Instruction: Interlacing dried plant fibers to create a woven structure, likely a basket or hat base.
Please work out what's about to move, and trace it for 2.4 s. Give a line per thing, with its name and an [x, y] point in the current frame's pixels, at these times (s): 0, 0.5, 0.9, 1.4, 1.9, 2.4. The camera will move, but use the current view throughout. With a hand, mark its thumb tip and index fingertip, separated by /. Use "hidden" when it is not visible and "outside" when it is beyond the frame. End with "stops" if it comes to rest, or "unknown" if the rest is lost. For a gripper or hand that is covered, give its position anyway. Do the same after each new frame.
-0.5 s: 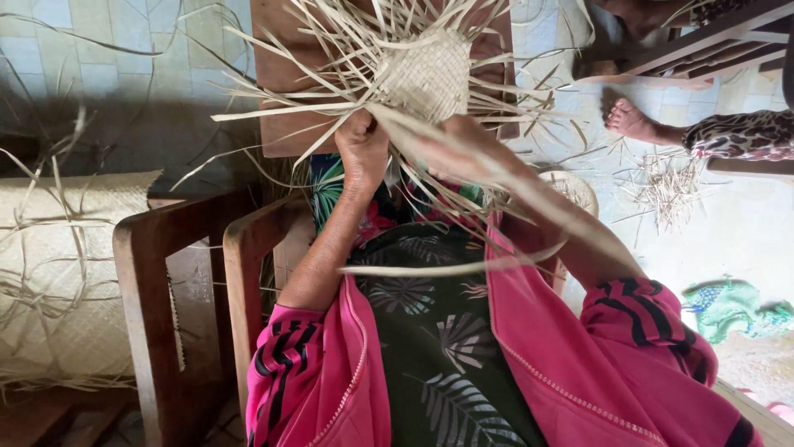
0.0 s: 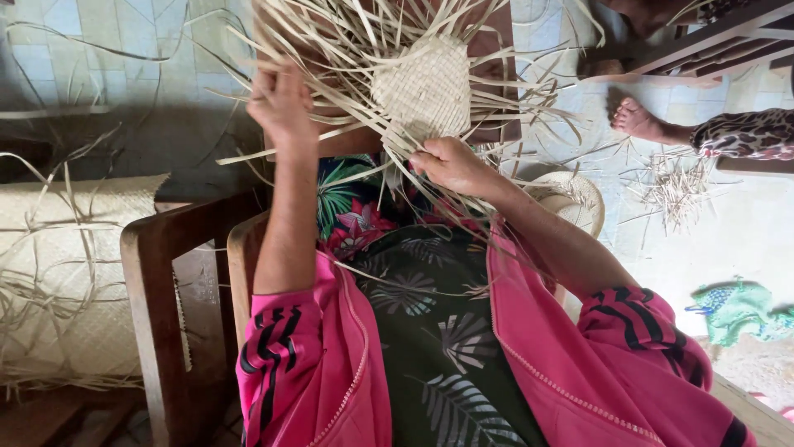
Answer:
left hand: [285, 61]/[289, 65] [385, 120]/[387, 138] [396, 111]/[385, 118] [380, 105]/[366, 135] [349, 110]/[368, 117] [377, 122]/[369, 128]
right hand: [412, 158]/[423, 174] [407, 146]/[422, 163] [395, 124]/[377, 107] [389, 128]/[394, 119] [394, 110]/[390, 103] [394, 139]/[409, 161]

